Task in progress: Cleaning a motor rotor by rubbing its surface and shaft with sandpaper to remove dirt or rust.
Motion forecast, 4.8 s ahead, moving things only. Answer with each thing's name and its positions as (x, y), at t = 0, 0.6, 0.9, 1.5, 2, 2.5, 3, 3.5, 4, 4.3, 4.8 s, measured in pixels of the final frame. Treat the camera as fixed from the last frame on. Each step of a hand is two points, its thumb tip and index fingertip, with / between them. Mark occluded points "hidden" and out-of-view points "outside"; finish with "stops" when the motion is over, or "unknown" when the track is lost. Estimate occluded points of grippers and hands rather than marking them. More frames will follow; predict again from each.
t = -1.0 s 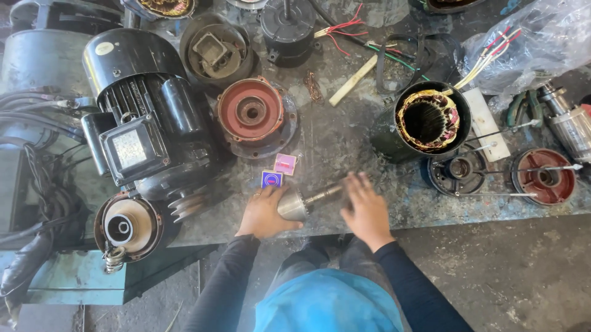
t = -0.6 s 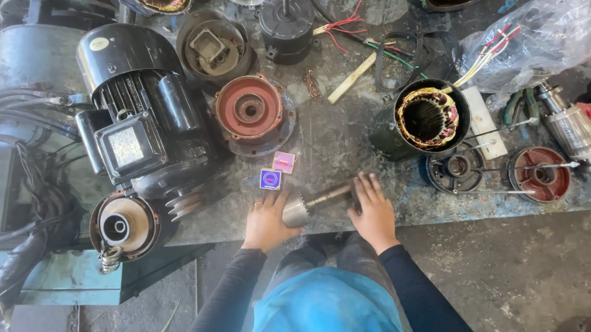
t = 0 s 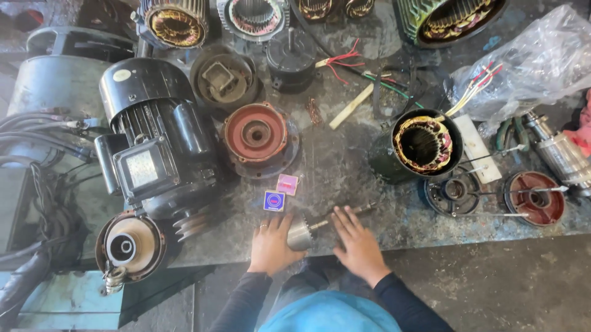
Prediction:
metal motor rotor with shaft: (307, 231) (305, 231) (307, 231) (308, 232) (310, 237) (310, 238) (312, 248) (306, 214) stops
dark piece of sandpaper: (335, 231) (352, 218) (353, 224) (355, 225) (357, 226) (361, 226) (366, 226) (370, 225) (340, 218) (323, 214) (348, 209)
left hand: (305, 253)/(292, 212) (304, 254)/(291, 214) (305, 253)/(291, 214) (304, 256)/(291, 217) (304, 261)/(295, 222) (304, 262)/(295, 220) (301, 274)/(301, 229) (294, 238)/(292, 201) (299, 242)/(293, 204) stops
right hand: (335, 242)/(333, 213) (349, 231)/(351, 201) (352, 239)/(348, 206) (330, 250)/(326, 218) (352, 245)/(352, 212) (337, 249)/(340, 221) (340, 256)/(341, 229) (365, 237)/(365, 206) (340, 228)/(333, 194) (333, 236)/(322, 202) (346, 225)/(344, 189)

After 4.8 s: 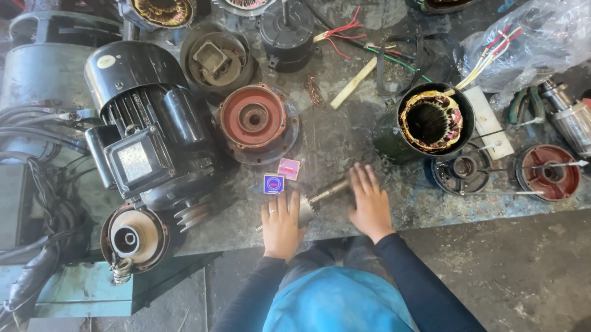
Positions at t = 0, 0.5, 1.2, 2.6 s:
dark piece of sandpaper: (351, 192) (369, 195) hidden hidden
left hand: (302, 228)/(294, 191) (303, 230)/(294, 191) (299, 232)/(300, 192) (300, 213)/(298, 184)
right hand: (349, 209)/(346, 172) (364, 198)/(365, 188) (346, 199)/(347, 199) (350, 192)/(349, 186)

